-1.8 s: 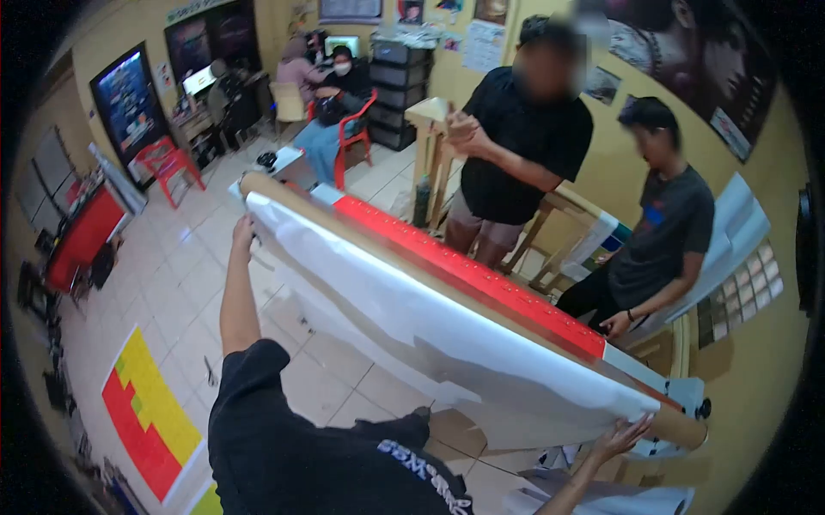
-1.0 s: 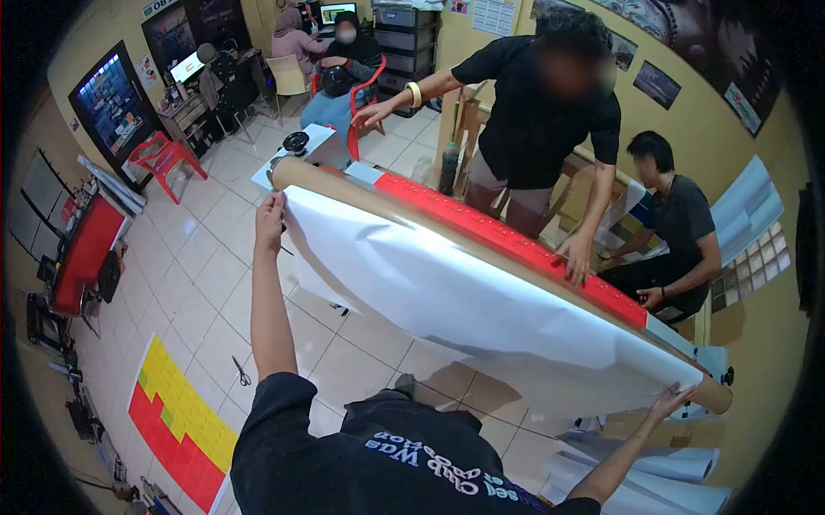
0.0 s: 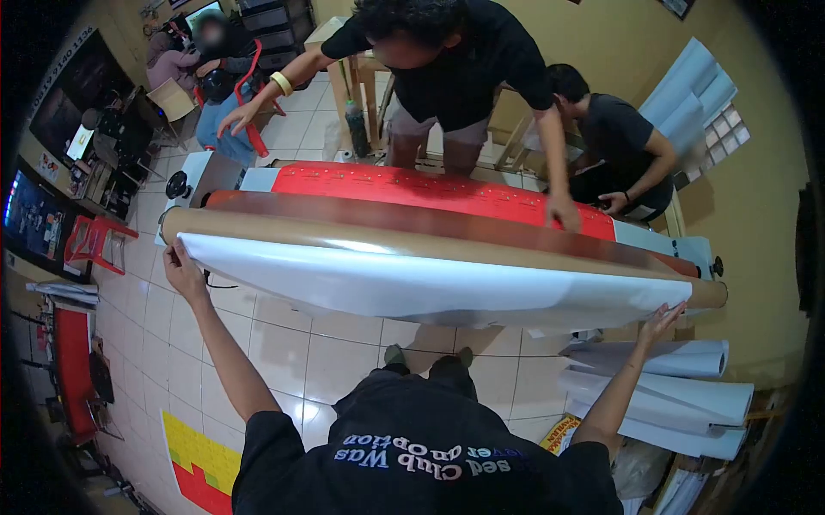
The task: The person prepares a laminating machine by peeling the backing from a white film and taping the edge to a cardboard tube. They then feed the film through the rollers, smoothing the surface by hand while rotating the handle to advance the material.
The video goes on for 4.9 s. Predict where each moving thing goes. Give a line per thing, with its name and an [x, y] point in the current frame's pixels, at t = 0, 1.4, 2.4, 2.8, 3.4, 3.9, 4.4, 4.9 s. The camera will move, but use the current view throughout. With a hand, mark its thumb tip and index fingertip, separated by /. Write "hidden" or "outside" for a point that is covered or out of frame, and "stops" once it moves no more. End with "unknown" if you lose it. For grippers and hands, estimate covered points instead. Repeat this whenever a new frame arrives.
white film backing sheet: [432, 287] [404, 287] [407, 282] [408, 282] [467, 286] [464, 293] [479, 276] [420, 279]
long cardboard tube: [445, 247] [445, 247] [427, 250] [428, 249] [469, 258] [485, 264] [479, 262] [427, 254]
left hand: [177, 240]/[182, 242] [270, 260]/[221, 254] [275, 258]/[223, 253] [272, 257]/[222, 252] [266, 253]/[223, 248] unknown

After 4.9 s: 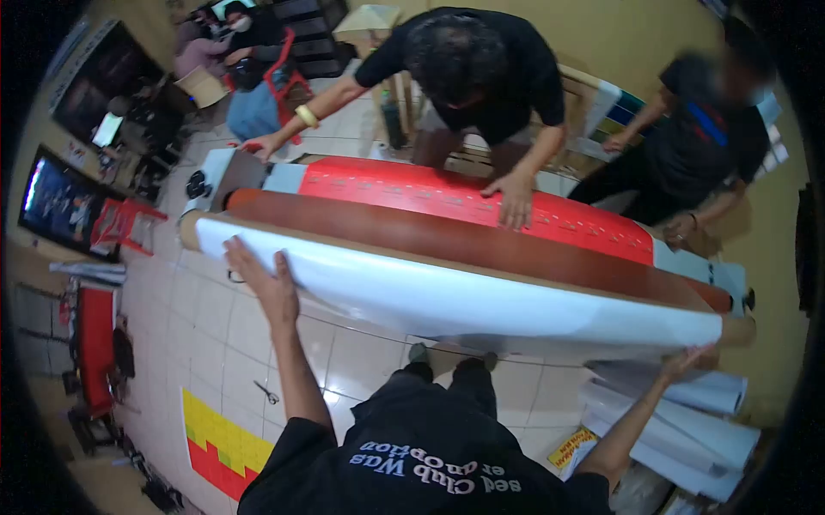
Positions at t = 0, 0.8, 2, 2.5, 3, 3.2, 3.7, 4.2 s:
white film backing sheet: [445, 306] [461, 297] [531, 295] [473, 325] [504, 292] [500, 294] [459, 288] [445, 308]
long cardboard tube: [458, 268] [468, 273] [529, 280] [735, 320] [736, 300] [736, 301] [734, 307] [736, 324]
right hand: [694, 349]/[709, 343] [695, 348]/[714, 349] [694, 346]/[709, 335] [704, 332]/[716, 330] stops

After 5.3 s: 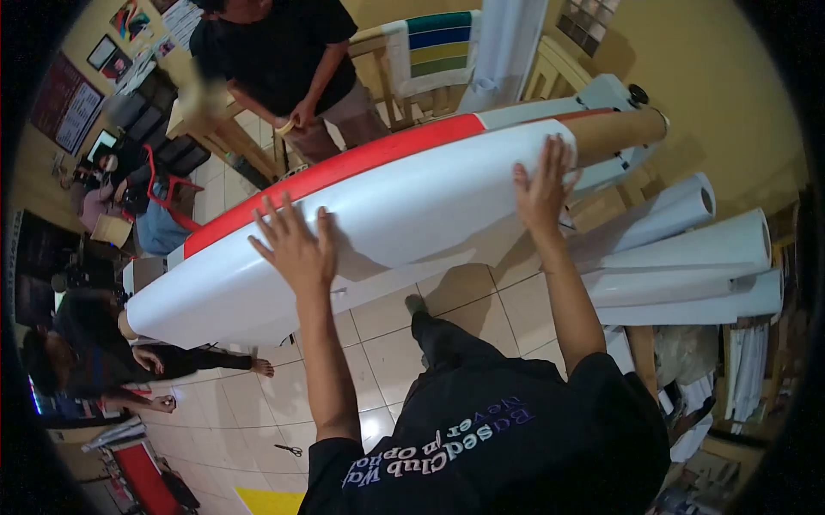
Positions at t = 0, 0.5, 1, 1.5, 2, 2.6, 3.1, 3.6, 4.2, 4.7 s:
white film backing sheet: [374, 221] [448, 195] [486, 181] [494, 175] [498, 162] [488, 166] [489, 164] [485, 159] [487, 162] [500, 162]
long cardboard tube: [612, 133] [595, 131] [601, 134] [607, 132] [600, 138] stops
left hand: [323, 212]/[284, 193] [291, 220]/[273, 208] [404, 176]/[362, 179] [420, 179]/[377, 181] [443, 170]/[404, 157] [477, 159]/[444, 148] [485, 163]/[446, 153] [494, 169]/[453, 154] stops
right hand: [518, 165]/[554, 137] [533, 195]/[553, 155] [534, 199]/[553, 163] [542, 186]/[548, 149] [534, 200]/[544, 160] [571, 233]/[565, 213] [561, 190]/[561, 174] [549, 182]/[544, 171] [535, 170]/[526, 157] [519, 192]/[518, 173]

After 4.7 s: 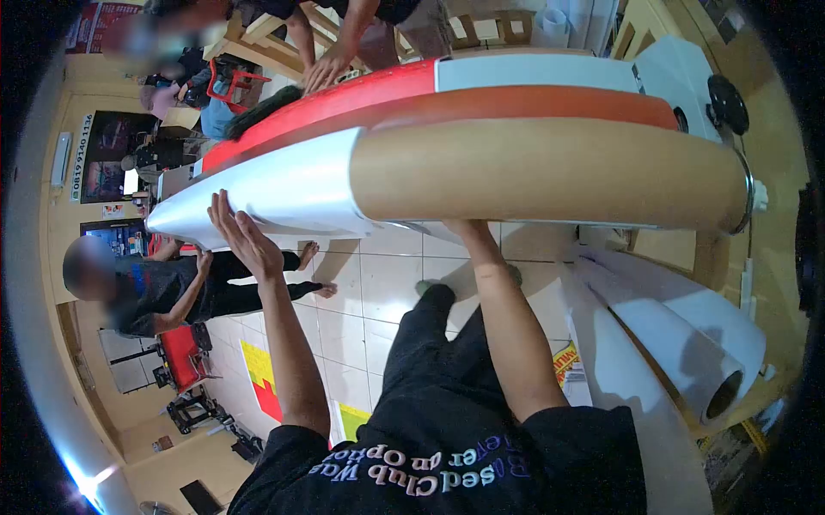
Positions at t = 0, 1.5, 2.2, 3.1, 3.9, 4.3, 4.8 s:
white film backing sheet: [284, 191] [230, 184] [215, 198] [291, 206] [224, 258] [233, 250] [298, 217]
red printed sheet: [329, 103] [321, 112] [316, 113] [316, 107] [308, 110] [311, 111] [394, 196]
left hand: [239, 214]/[222, 191] [224, 190]/[226, 177] [152, 315]/[146, 297] [293, 307]/[288, 292] [437, 269]/[431, 247] [430, 294]/[418, 285] [408, 315]/[401, 316]
right hand: [424, 193]/[439, 164] [455, 229]/[458, 208] [452, 237]/[458, 222] [439, 235]/[439, 230] [439, 238]/[434, 233] [447, 240]/[448, 231] [445, 234]/[447, 227]

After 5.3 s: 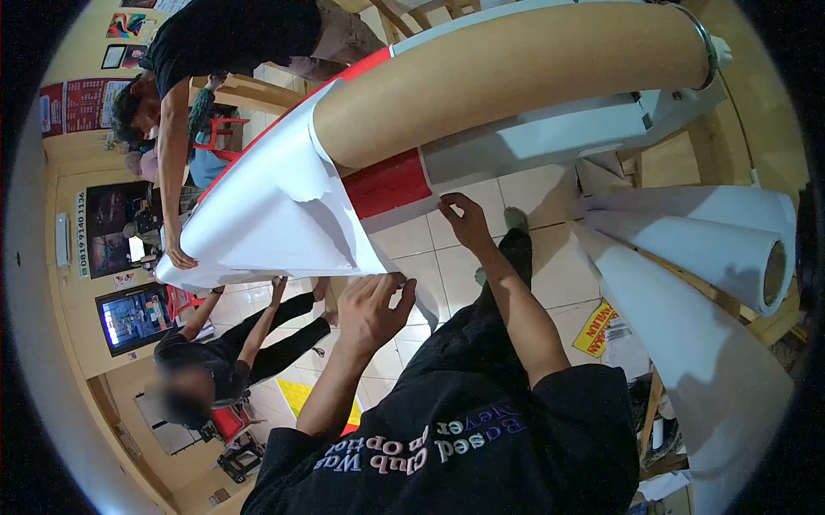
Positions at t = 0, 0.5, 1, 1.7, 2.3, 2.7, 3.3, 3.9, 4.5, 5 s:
white film backing sheet: [277, 216] [278, 243] [266, 231] [279, 236] [257, 218] [249, 234] [249, 243] [239, 257] [213, 320] [215, 318]
red printed sheet: [387, 184] [393, 184] [417, 183] [406, 183] [369, 190] [371, 194] [374, 196] [375, 192] [340, 213] [338, 214]
left hand: [409, 283]/[401, 286] [404, 282]/[401, 277] [411, 279]/[400, 274] [361, 310]/[351, 300] [294, 328]/[287, 317] [269, 332]/[262, 320] [272, 331]/[265, 321] [249, 339]/[242, 327] [196, 350]/[186, 333] [229, 358]/[217, 356]
right hand: [440, 206]/[441, 200] [441, 213]/[442, 211] [442, 218]/[444, 214] [446, 221]/[446, 217] [444, 221]/[442, 217] [445, 222]/[442, 223] [445, 225]/[444, 224] [447, 212]/[446, 209] stops

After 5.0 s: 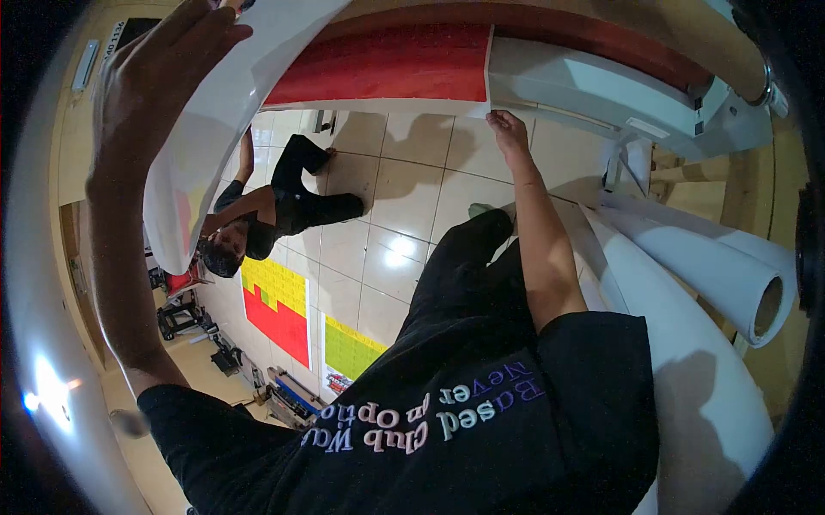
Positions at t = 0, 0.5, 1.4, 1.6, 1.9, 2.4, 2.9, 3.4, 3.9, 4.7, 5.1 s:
white film backing sheet: [226, 97] [233, 103] [250, 91] [254, 93] [298, 24] [265, 49] [228, 95] [225, 95] [256, 77] [309, 35] [309, 35]
red printed sheet: [387, 67] [385, 68] [392, 69] [394, 69] [398, 70] [418, 67] [461, 65] [472, 66] [474, 67] [457, 70] [457, 73]
left hand: [255, 47]/[254, 23] [250, 38]/[234, 33] [238, 73]/[260, 38] [242, 74]/[264, 40] [251, 81]/[281, 51] [312, 104]/[324, 80] [368, 116]/[363, 102] [390, 111]/[376, 105] [427, 91]/[410, 89] [452, 222]/[448, 202] [455, 212]/[446, 193]

